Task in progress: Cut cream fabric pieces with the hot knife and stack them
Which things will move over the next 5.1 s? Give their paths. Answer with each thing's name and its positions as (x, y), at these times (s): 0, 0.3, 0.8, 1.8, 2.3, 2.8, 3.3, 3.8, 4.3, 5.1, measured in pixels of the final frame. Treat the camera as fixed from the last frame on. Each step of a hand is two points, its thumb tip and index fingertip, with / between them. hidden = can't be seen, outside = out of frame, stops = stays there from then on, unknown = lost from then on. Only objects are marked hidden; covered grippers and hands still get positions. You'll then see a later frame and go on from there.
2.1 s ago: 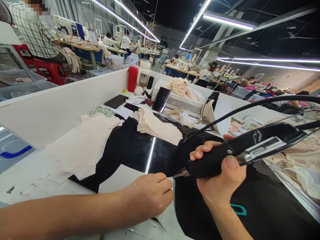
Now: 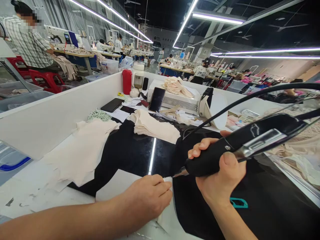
cream fabric piece: (139, 198) (139, 199) (139, 199) (139, 199) (138, 189) (137, 187) stops
black corded hot knife: (238, 145) (233, 148) (232, 147) (226, 147) (251, 148) (286, 180) (278, 179) (294, 180) (286, 180) (287, 187)
left hand: (163, 194)/(166, 198) (164, 194)/(167, 197) (163, 194)/(167, 199) (165, 194)/(166, 197) (157, 179)/(159, 183) (180, 227)/(181, 210) (178, 222)/(177, 203) (177, 221)/(175, 204) (176, 221)/(175, 204) (175, 218)/(175, 204)
right hand: (221, 147)/(220, 135) (215, 149)/(217, 136) (210, 146)/(215, 136) (204, 150)/(209, 136) (226, 152)/(230, 138) (259, 184)/(256, 161) (250, 185)/(247, 161) (268, 189)/(257, 162) (256, 185)/(253, 162) (253, 189)/(253, 167)

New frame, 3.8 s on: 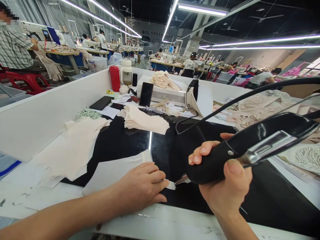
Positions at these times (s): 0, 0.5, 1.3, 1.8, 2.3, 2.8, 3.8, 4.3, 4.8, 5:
black corded hot knife: (246, 148) (242, 149) (243, 154) (246, 156) (242, 164) (240, 162) (240, 154) (227, 142) (236, 145) (233, 148)
left hand: (167, 200)/(165, 187) (166, 201)/(165, 187) (166, 198)/(166, 187) (167, 200)/(164, 192) (166, 196)/(160, 188) (165, 194)/(160, 185) (162, 197)/(164, 184) stops
right hand: (224, 156)/(222, 138) (218, 155)/(220, 138) (216, 159)/(220, 143) (221, 163)/(223, 146) (220, 161)/(225, 145) (220, 161)/(226, 144) (222, 155)/(224, 139) (205, 146)/(210, 133) (211, 146)/(217, 134) (212, 150)/(219, 137)

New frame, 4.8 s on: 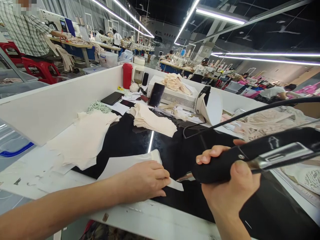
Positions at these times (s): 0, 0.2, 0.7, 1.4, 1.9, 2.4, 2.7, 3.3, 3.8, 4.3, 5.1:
cream fabric piece: (138, 172) (138, 172) (137, 172) (137, 172) (137, 172) (145, 177) (150, 187) (147, 181) (147, 182) (148, 183) (145, 182)
black corded hot knife: (255, 157) (252, 159) (257, 166) (261, 169) (259, 166) (247, 149) (246, 152) (223, 141) (218, 139) (212, 139) (218, 140)
left hand: (164, 197)/(167, 185) (164, 197)/(167, 185) (164, 196)/(168, 185) (165, 196)/(167, 185) (164, 195)/(168, 185) (156, 171)/(158, 173) (157, 180)/(154, 185) (161, 181)/(168, 163) (161, 182)/(167, 163) (161, 180)/(164, 169) (159, 182)/(163, 169)
right hand: (229, 154)/(233, 143) (229, 158)/(234, 147) (235, 166)/(235, 149) (237, 168)/(239, 152) (233, 165)/(236, 152) (229, 148)/(235, 142) (232, 149)/(229, 147) (210, 141)/(208, 140) (205, 140)/(204, 140) (197, 141)/(197, 140) (204, 138)/(205, 139)

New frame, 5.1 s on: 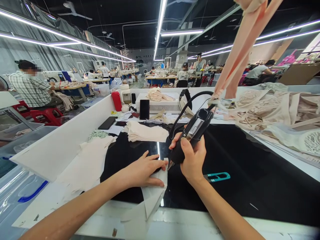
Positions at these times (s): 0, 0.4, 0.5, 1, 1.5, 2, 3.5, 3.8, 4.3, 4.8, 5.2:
cream fabric piece: (150, 193) (150, 193) (150, 193) (150, 193) (150, 193) (150, 194) (143, 199) (145, 197) (146, 201) stops
black corded hot knife: (191, 135) (194, 136) (192, 137) (194, 139) (193, 141) (194, 140) (202, 145) (208, 151) (205, 154) (180, 130) (178, 129)
left hand: (164, 189)/(165, 175) (163, 189)/(165, 174) (163, 188)/(165, 175) (163, 188)/(166, 175) (163, 187)/(165, 175) (163, 188)/(166, 175) (148, 170)/(157, 169) (148, 173)/(156, 172) (149, 176)/(156, 175) stops
right hand: (180, 137)/(184, 137) (181, 138)/(185, 138) (180, 140)/(185, 139) (182, 144)/(185, 143) (179, 147)/(183, 146) (181, 144)/(184, 142) (184, 150)/(190, 141) (187, 156)/(195, 144) (191, 155)/(197, 143) (167, 133)/(175, 126) (164, 133)/(172, 126)

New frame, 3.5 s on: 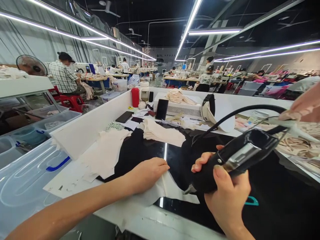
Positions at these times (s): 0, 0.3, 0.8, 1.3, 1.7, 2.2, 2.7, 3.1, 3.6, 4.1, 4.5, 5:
black corded hot knife: (235, 159) (244, 168) (238, 170) (208, 137) (205, 135) (210, 136) (210, 141) (211, 142) (213, 141) (221, 146) (213, 145) (209, 145)
left hand: (159, 170)/(168, 171) (159, 174)/(166, 174) (159, 176)/(167, 177) (162, 178)/(167, 179) (161, 178)/(168, 178) (161, 178)/(168, 178) (160, 178)/(167, 179) (160, 177)/(166, 178) (159, 176)/(166, 178) (165, 185)/(167, 188) stops
right hand: (211, 160)/(218, 151) (217, 167)/(224, 156) (222, 167)/(227, 155) (191, 137)/(201, 131) (188, 137)/(197, 131) (191, 138)/(200, 132) (191, 142)/(200, 135) (194, 142)/(202, 136) (194, 142)/(203, 135) (202, 147)/(210, 140) (195, 146)/(202, 141) (191, 147)/(199, 140)

